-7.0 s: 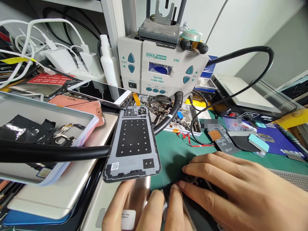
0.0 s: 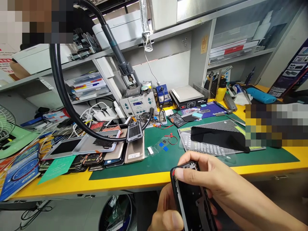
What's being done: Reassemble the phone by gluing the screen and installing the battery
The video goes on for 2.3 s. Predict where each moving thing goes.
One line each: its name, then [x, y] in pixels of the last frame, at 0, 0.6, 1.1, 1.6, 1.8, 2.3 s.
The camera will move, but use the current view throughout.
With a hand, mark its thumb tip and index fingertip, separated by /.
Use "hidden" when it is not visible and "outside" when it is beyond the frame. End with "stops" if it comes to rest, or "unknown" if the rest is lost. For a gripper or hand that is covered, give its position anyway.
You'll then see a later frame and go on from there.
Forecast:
black phone chassis with exposed metal midframe: [193, 207] [196, 210] [195, 211] [190, 206] [196, 214] [202, 219]
left hand: [183, 217]/[197, 186] [186, 224]/[197, 184] [185, 226]/[201, 192] [182, 219]/[196, 186] [190, 230]/[190, 179] outside/[185, 181]
right hand: [172, 168]/[178, 174] [177, 175]/[182, 174] [175, 175]/[180, 176] [189, 168]/[187, 168] [193, 184]/[181, 188] [199, 190]/[188, 193]

